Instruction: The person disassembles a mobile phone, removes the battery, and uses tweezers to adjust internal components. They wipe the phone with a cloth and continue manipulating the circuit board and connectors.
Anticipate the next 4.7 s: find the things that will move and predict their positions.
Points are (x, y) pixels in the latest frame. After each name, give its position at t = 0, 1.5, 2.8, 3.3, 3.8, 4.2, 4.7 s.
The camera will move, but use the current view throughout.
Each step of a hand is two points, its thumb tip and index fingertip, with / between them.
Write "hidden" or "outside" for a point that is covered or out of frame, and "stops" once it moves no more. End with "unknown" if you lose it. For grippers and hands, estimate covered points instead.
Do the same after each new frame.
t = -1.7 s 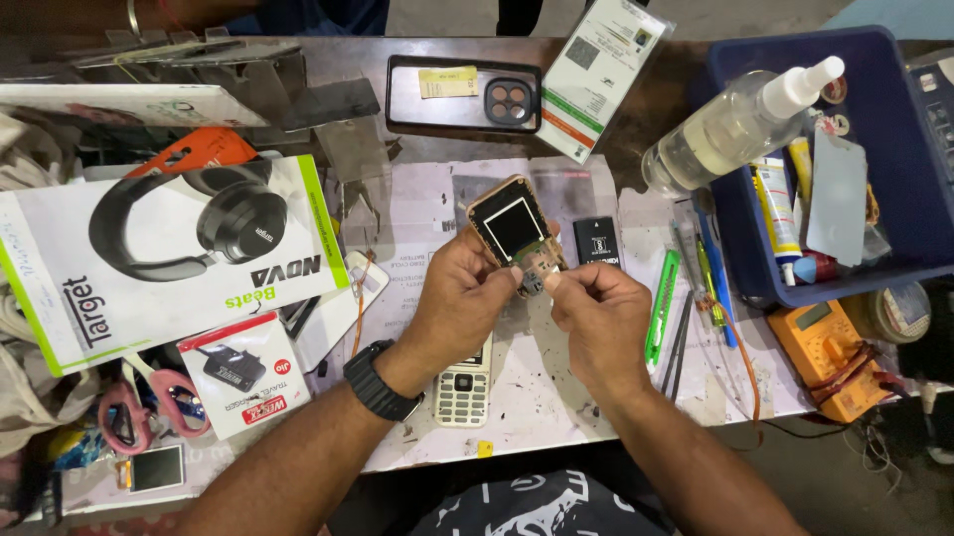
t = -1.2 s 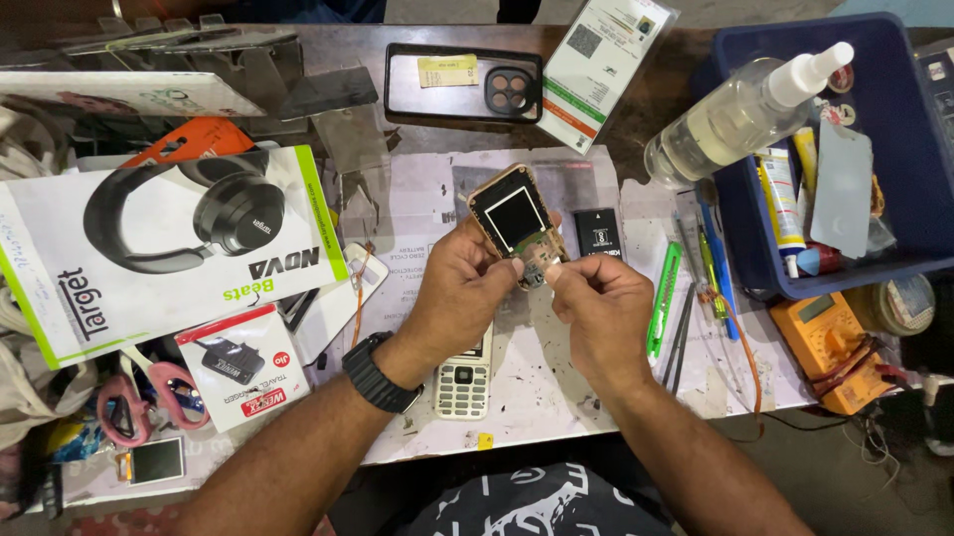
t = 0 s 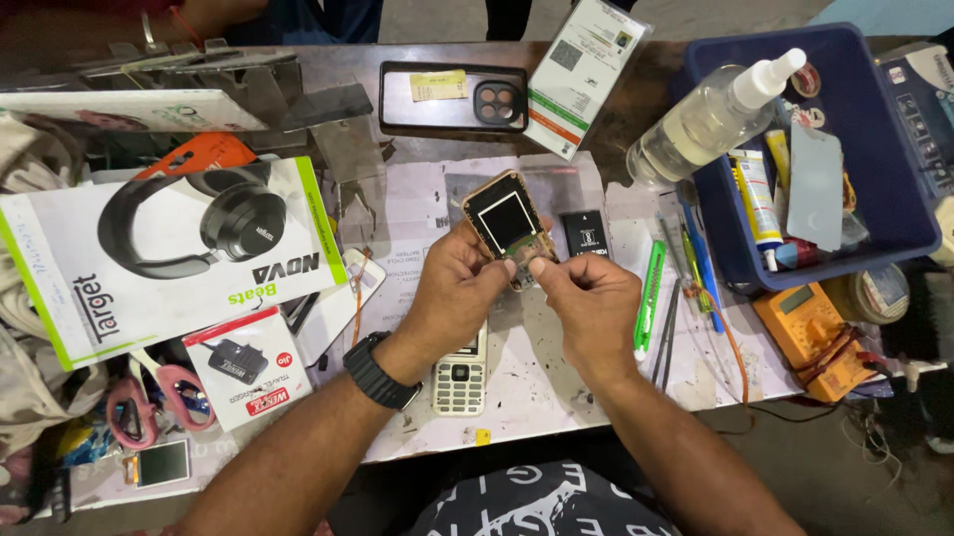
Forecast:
left hand: (509, 264)/(526, 215) (509, 264)/(512, 231) (499, 258)/(503, 224) (512, 269)/(509, 221) (515, 262)/(513, 227) (516, 263)/(521, 222) (505, 258)/(510, 228)
right hand: (538, 264)/(550, 283) (529, 250)/(538, 234) (518, 286)/(518, 230) (534, 258)/(527, 227) (529, 245)/(531, 227) (525, 248)/(525, 231) (531, 259)/(518, 222)

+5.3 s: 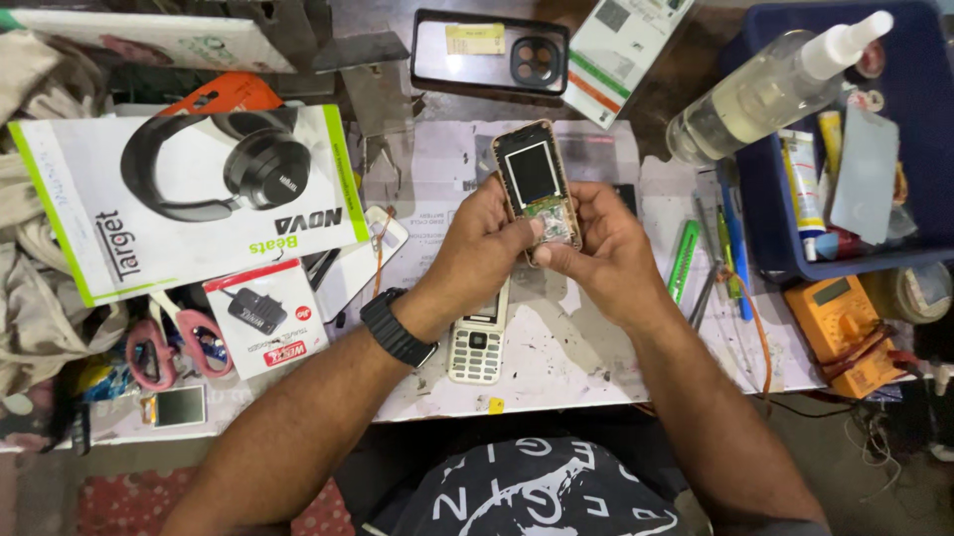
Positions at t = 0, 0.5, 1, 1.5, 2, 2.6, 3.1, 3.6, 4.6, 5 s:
opened gold phone body with exposed circuit board: (538, 192) (541, 190) (543, 194) (541, 189) (544, 188) (541, 184) (543, 185) (542, 190) (530, 181) (501, 164)
left hand: (537, 224)/(542, 193) (546, 226)/(551, 191) (548, 224)/(555, 182) (544, 221)/(551, 188) (553, 215)/(557, 181) (545, 215)/(549, 183) (544, 218)/(549, 181) (540, 223)/(546, 187) (533, 213)/(539, 173) (497, 183)/(513, 139)
right hand: (542, 252)/(553, 195) (568, 218)/(565, 195) (569, 210)/(561, 196) (560, 219)/(561, 193) (567, 206)/(561, 183) (566, 236)/(563, 182) (579, 229)/(566, 179) (540, 255)/(559, 193) (601, 225)/(589, 204) (451, 377)/(503, 328)

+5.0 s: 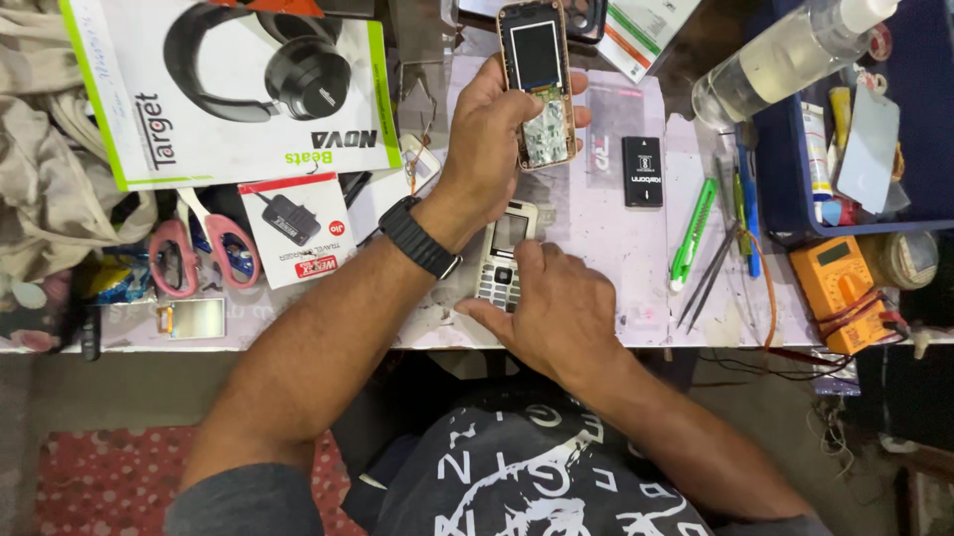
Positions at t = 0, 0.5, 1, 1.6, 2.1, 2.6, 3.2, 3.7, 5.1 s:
opened gold phone body with exposed circuit board: (538, 85) (516, 84) (549, 114) (551, 121) (567, 128) (572, 131) (577, 133) (598, 146) (582, 136)
white phone front cover with keypad: (504, 258) (562, 239) (627, 180) (616, 196) (650, 181) (664, 179) (672, 160) (691, 163) (584, 258)
left hand: (533, 104)/(551, 60) (495, 50)/(528, 61) (577, 126)/(578, 79) (578, 145)/(570, 106) (534, 79)/(591, 102) (539, 80)/(597, 102) (546, 85)/(600, 98) (572, 100)/(616, 98) (569, 145)/(606, 84)
right hand: (471, 305)/(524, 261) (567, 278)/(596, 214) (621, 224)/(663, 160) (642, 198)/(605, 185) (702, 177)/(640, 169) (719, 173)/(654, 148) (725, 163)/(660, 139) (742, 180)/(671, 135) (661, 201)/(650, 191)

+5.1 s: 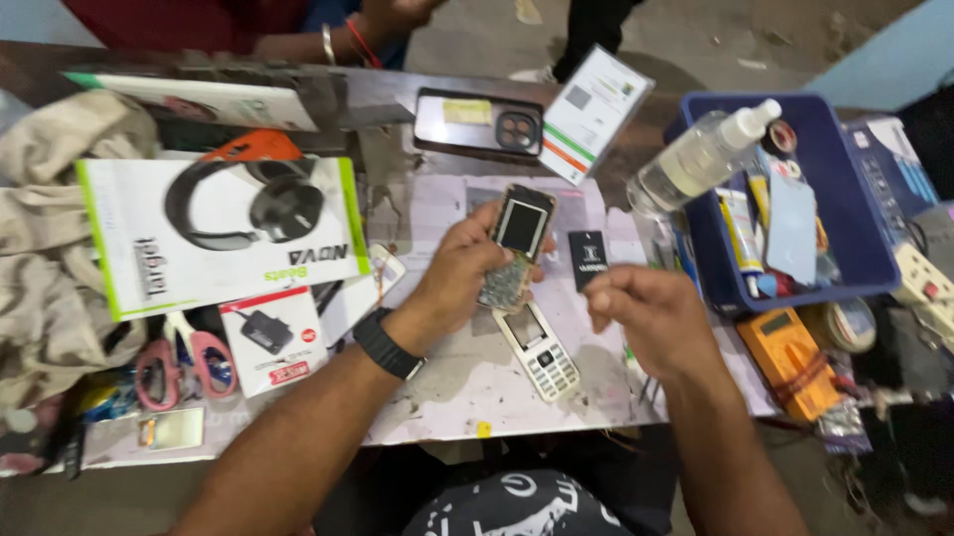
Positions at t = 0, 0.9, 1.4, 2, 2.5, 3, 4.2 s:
opened gold phone body with exposed circuit board: (516, 247) (517, 227) (518, 195) (514, 242) (496, 228) (490, 215) (440, 378)
beige cloth: (57, 261) (57, 261) (48, 245) (35, 89) (233, 31) (821, 372) (506, 392)
left hand: (505, 256)/(532, 205) (513, 237)/(527, 216) (511, 251)/(527, 232) (512, 231)/(525, 223) (489, 221)/(508, 201) (485, 207)/(502, 181) (431, 379)/(456, 334)
right hand: (588, 298)/(579, 289) (438, 311)/(423, 304) outside outside (589, 122)/(582, 69) (726, 285)/(716, 213) (488, 407)/(444, 350)

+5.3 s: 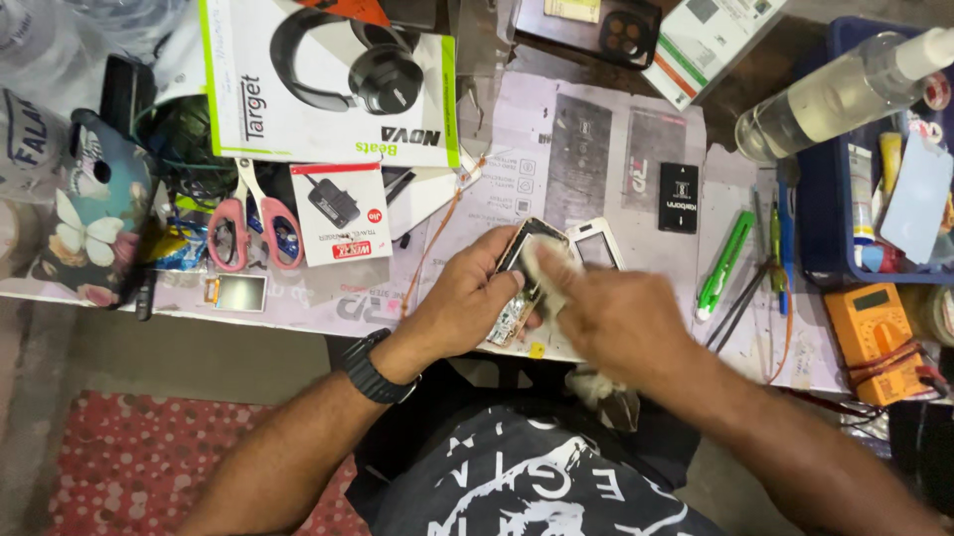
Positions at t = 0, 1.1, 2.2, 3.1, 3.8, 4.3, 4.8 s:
opened gold phone body with exposed circuit board: (522, 280) (524, 279) (522, 273) (511, 268) (565, 275) (615, 193) (632, 121)
beige cloth: (559, 305) (555, 306) (560, 308) (743, 114) (243, 51) stops
left hand: (515, 277)/(546, 247) (523, 272)/(547, 240) (517, 270)/(540, 237) (519, 266)/(527, 232) (563, 261)/(586, 233) (616, 227)/(610, 178) (622, 102)/(645, 96)
right hand: (561, 312)/(535, 254) (569, 320)/(537, 260) (583, 337)/(573, 263) (390, 219)/(373, 167) (599, 236)/(577, 213) (670, 181)/(656, 169) (676, 233)/(695, 171)

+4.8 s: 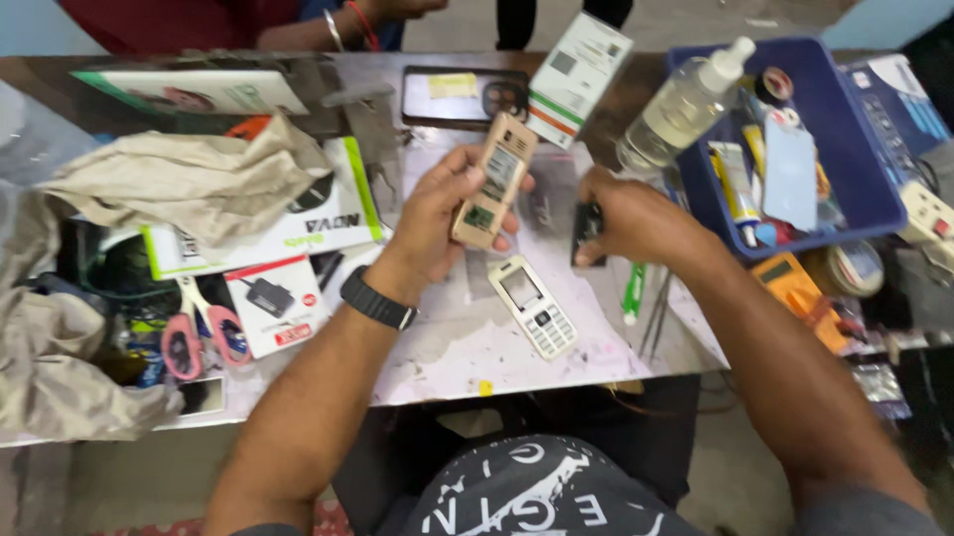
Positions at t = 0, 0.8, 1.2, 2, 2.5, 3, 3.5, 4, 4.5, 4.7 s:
opened gold phone body with exposed circuit board: (495, 180) (519, 196) (498, 189) (508, 199) (498, 196) (502, 202) (508, 174) (506, 182) stops
black phone battery: (587, 234) (581, 229) (577, 243) (529, 220) (491, 205) (499, 212) hidden hidden hidden hidden
left hand: (478, 168)/(501, 157) (492, 174)/(529, 176) (475, 169)/(508, 167) (484, 181)/(516, 178) (472, 173)/(505, 178) (476, 177)/(502, 188) (493, 179)/(487, 158) (498, 211)/(493, 153) stops
right hand: (585, 256)/(586, 199) (601, 214)/(577, 198) (596, 269)/(595, 259) (559, 232)/(572, 194) (515, 207)/(523, 170) (524, 201)/(541, 174) (521, 218)/(511, 181) (535, 208)/(521, 201) (536, 218)/(525, 208) (537, 216)/(527, 210)

